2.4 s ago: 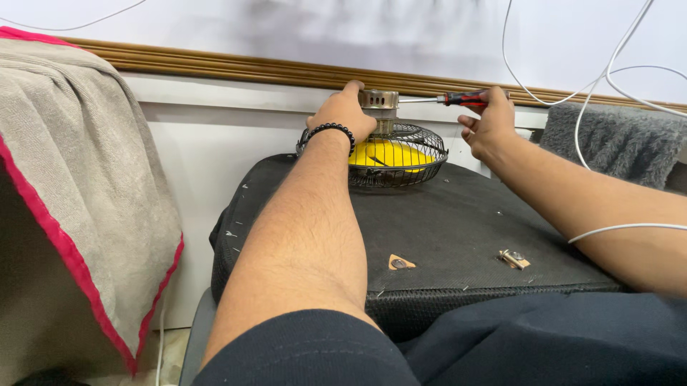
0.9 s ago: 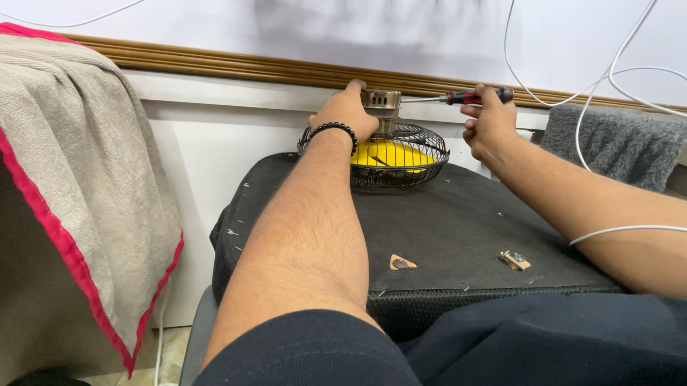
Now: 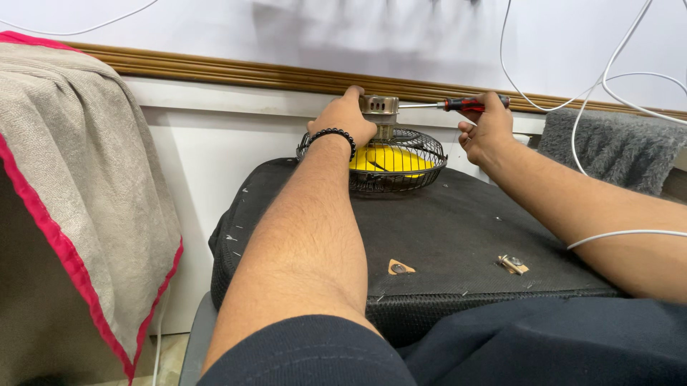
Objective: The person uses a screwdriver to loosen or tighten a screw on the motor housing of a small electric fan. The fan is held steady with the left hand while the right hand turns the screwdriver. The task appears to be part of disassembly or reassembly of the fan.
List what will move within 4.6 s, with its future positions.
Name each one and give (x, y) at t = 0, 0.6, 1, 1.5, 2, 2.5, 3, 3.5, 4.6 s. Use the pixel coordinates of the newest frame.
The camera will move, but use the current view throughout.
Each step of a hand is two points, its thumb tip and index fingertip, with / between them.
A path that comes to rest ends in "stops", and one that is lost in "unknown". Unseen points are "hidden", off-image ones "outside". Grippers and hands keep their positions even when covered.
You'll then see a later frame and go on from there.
right hand: (480, 97)/(482, 100) (482, 95)/(479, 99) (486, 90)/(476, 105) (481, 95)/(480, 102) (479, 93)/(479, 103) (481, 102)/(475, 103) (481, 102)/(478, 102) (489, 95)/(484, 101) (489, 95)/(477, 113)

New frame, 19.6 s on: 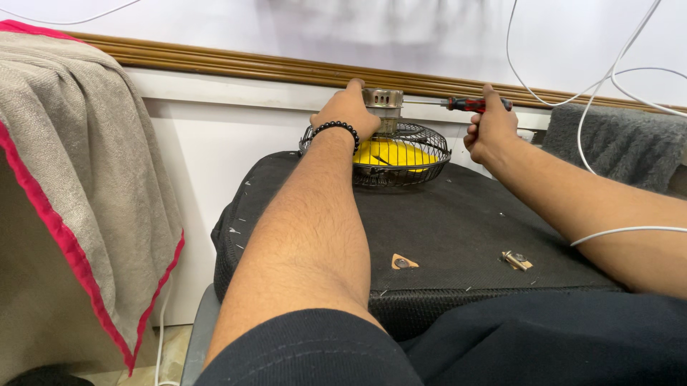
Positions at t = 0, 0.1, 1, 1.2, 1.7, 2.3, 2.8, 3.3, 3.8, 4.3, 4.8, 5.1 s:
right hand: (488, 85)/(485, 105) (491, 93)/(485, 103) (496, 85)/(482, 106) (487, 93)/(481, 100) (487, 98)/(482, 102) (488, 91)/(488, 108) (489, 92)/(488, 109) (487, 98)/(486, 106) (488, 99)/(485, 104) (488, 103)/(483, 105) (490, 99)/(480, 107) (486, 92)/(485, 107)

